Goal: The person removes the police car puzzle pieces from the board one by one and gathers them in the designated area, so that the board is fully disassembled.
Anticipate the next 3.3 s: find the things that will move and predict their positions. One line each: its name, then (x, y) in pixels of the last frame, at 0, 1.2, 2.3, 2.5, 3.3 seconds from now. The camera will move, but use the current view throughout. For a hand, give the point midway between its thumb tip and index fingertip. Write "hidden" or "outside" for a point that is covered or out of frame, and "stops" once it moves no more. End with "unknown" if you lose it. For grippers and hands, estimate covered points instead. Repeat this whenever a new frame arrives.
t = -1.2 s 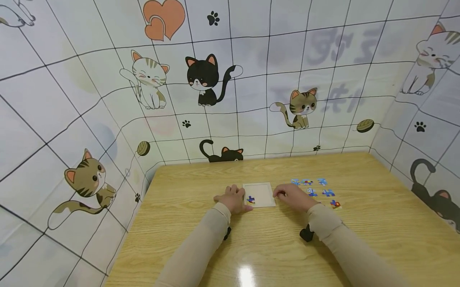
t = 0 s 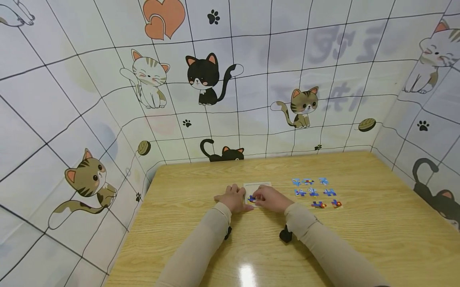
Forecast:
blue and yellow puzzle piece: (252, 199) (254, 197) (279, 197) (285, 197) (302, 203)
right hand: (256, 201) (257, 199) (283, 199) (289, 200) (305, 206)

